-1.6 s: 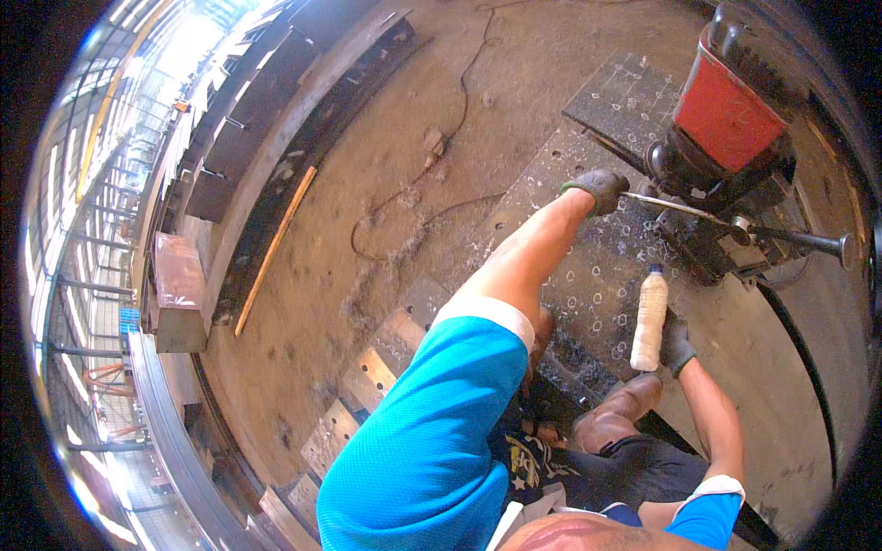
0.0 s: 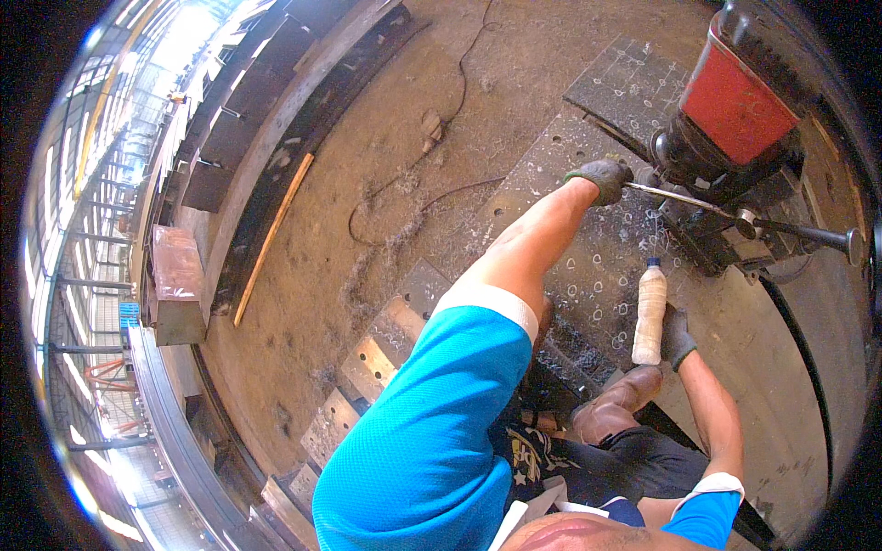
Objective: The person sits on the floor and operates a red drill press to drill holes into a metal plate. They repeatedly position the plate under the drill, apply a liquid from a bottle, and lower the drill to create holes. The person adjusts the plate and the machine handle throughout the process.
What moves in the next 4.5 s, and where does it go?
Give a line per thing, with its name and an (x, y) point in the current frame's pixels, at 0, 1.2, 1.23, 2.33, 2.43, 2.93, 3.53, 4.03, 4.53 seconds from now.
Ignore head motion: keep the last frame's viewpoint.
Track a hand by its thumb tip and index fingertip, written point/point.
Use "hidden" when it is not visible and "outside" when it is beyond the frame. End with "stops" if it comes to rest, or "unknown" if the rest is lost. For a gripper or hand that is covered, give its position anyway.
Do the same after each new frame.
plastic bottle of milky liquid with blue cap: (649, 313) (651, 315) (650, 313) (640, 313) (639, 312) (639, 308) (631, 310) (633, 301) (635, 301)
drill press metal feed handle: (677, 197) (685, 204) (687, 204) (690, 210) (678, 214) (694, 212) stops
flat greenish metal strip: hidden hidden hidden (543, 253) (543, 253) (538, 249) (598, 192) (579, 243) (599, 236)
left hand: (613, 189)/(625, 187) (617, 195)/(628, 192) (617, 194)/(629, 192) (612, 189)/(624, 168) (606, 198)/(612, 164) (512, 283)/(497, 260) (573, 213)/(568, 211) (559, 247)/(557, 241) (563, 237)/(561, 230)
right hand: (667, 299)/(648, 296) (668, 299)/(650, 295) (666, 300)/(648, 296) (646, 299)/(631, 297) (647, 300)/(630, 298) (643, 312)/(641, 307) (636, 316)/(643, 306) (641, 307)/(646, 293) (643, 299)/(646, 286)

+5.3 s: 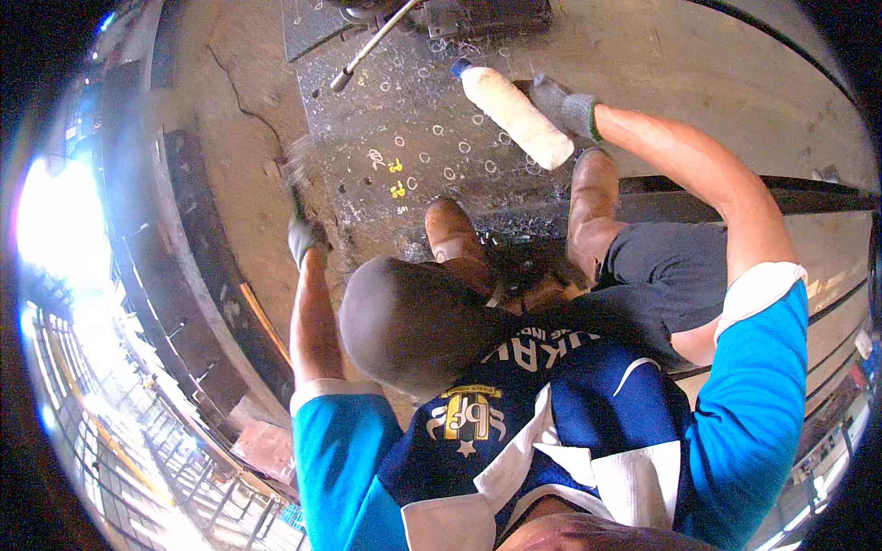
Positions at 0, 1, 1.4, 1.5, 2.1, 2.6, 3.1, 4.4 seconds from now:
plastic bottle of milky liquid with blue cap: (515, 116) (518, 116) (507, 124) (536, 119) (500, 124) (501, 111) (504, 119) (506, 124)
drill press metal feed handle: (380, 34) (380, 34) (380, 34) (380, 34) (380, 34) (373, 33) (401, 16) (400, 19)
flat greenish metal strip: (296, 197) (380, 134) (325, 125) (376, 78) (368, 178) (382, 177) stops
left hand: (314, 223)/(313, 221) (386, 167)/(383, 166) (357, 135)/(357, 136) (381, 107)/(379, 107) (387, 205)/(383, 201) (362, 96)/(320, 65) (375, 79)/(360, 54) (374, 82)/(379, 66)
right hand: (515, 109)/(510, 98) (516, 119)/(515, 113) (499, 125)/(498, 126) (515, 118)/(514, 121) (492, 104)/(484, 115) (493, 88)/(477, 102) (488, 97)/(475, 107) (491, 108)/(481, 116)

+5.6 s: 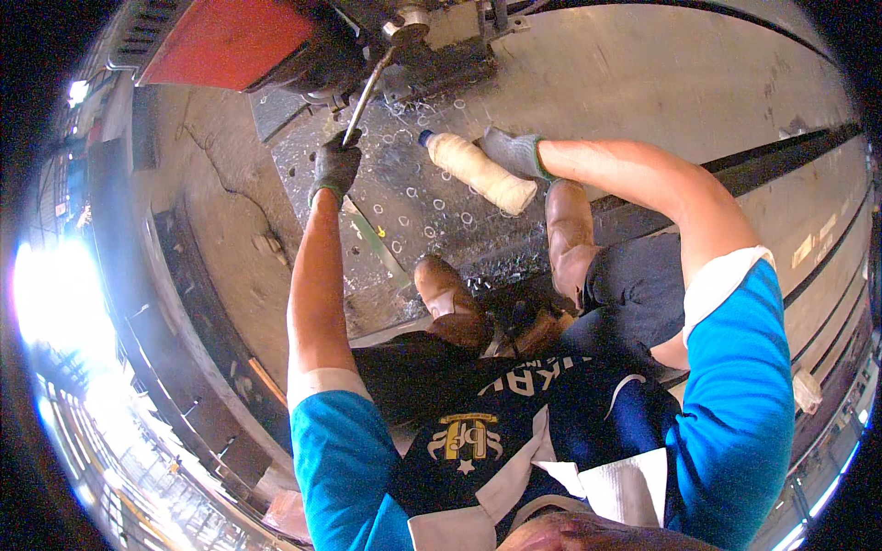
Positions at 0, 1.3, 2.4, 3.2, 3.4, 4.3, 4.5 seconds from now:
plastic bottle of milky liquid with blue cap: (478, 172) (486, 167) (488, 169) (494, 160) (498, 162) (491, 155) (500, 156)
drill press metal feed handle: (368, 91) (373, 87) (373, 87) (405, 77) (412, 75) (428, 64) (429, 63)
left hand: (363, 139)/(365, 122) (363, 141)/(366, 125) (365, 140)/(369, 126) (372, 137)/(377, 122) (374, 135)/(380, 118) (381, 132)/(387, 116) (381, 131)/(388, 116)
right hand: (471, 151)/(467, 162) (471, 154)/(468, 164) (474, 153)/(465, 160) (489, 153)/(479, 157) (493, 157)/(485, 160) (497, 161)/(486, 154) (492, 155)/(487, 158)

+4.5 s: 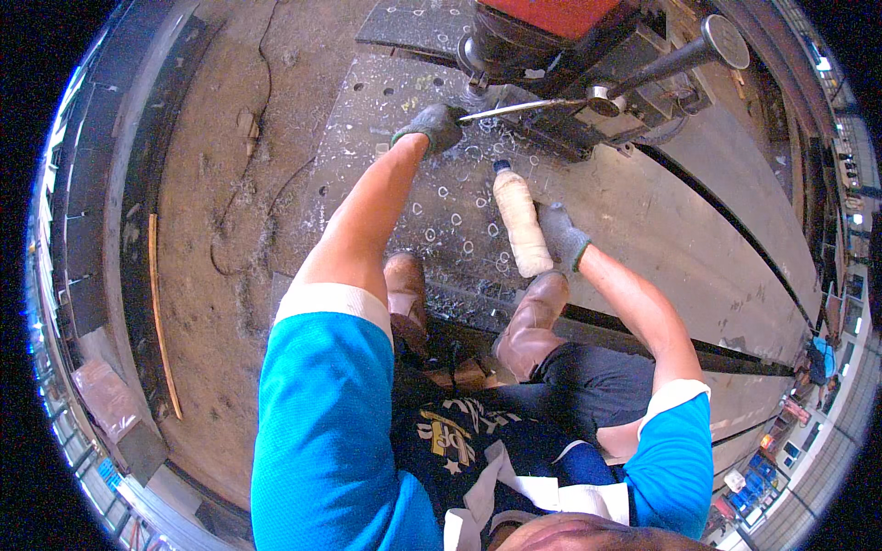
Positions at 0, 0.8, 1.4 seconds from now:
right hand: (518, 215)/(508, 213) (514, 227)/(506, 217) (514, 234)/(512, 221)

